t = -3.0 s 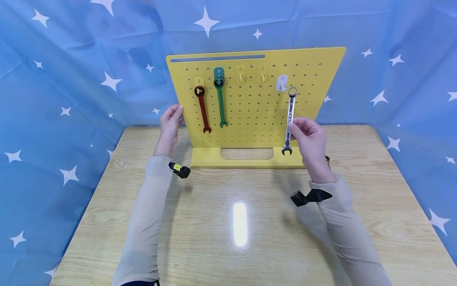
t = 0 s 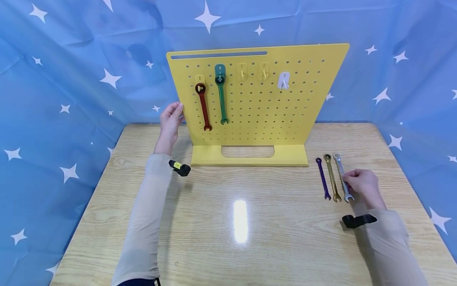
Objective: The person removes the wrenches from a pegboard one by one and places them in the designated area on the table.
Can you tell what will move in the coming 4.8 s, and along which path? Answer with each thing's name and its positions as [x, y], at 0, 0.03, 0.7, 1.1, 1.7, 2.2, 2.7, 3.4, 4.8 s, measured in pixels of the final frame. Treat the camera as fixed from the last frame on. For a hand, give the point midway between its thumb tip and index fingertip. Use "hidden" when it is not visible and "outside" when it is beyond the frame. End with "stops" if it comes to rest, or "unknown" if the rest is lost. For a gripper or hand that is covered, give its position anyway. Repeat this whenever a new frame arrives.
right hand: [350, 178] [350, 178] [348, 166] [331, 155] [302, 141] [289, 132] [276, 122] [256, 114] [226, 107]

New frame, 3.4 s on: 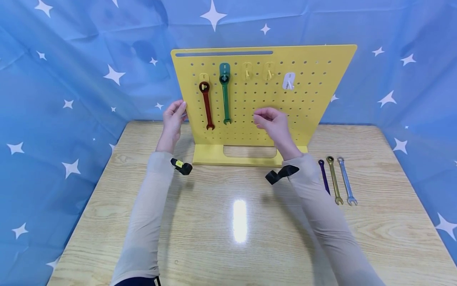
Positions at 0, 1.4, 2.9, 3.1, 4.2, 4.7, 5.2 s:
green wrench: [226, 99] [224, 101] [226, 107] [226, 107] [225, 109] [230, 110] [242, 115]
right hand: [259, 114] [230, 107] [231, 113] [232, 114] [230, 116] [236, 118] [248, 122]

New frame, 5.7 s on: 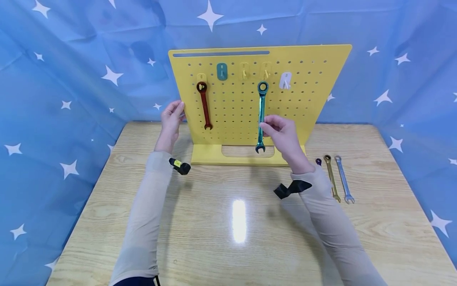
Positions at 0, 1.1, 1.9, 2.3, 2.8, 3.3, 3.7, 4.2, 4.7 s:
green wrench: [261, 117] [316, 127] [353, 151] [360, 166] [358, 178] stops
right hand: [266, 124] [319, 132] [357, 154] [364, 167] [363, 179] [361, 180] [363, 181] [363, 181] [364, 166]

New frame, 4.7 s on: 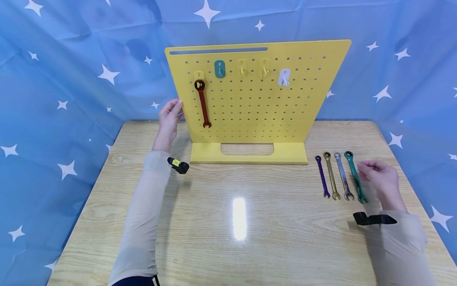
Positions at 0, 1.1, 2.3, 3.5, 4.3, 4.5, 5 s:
right hand: [364, 163] [321, 141] [275, 127] [223, 113] [207, 105] stops

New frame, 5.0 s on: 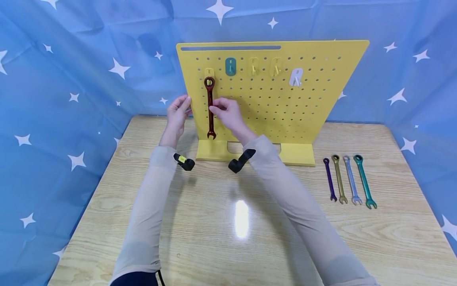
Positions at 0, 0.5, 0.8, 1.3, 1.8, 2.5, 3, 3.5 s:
red wrench: [211, 108] [209, 110] [209, 111] [215, 112] [229, 113] [256, 116] [275, 122] [297, 130]
right hand: [215, 106] [214, 109] [214, 109] [220, 110] [234, 112] [261, 114] [280, 119] [302, 128]

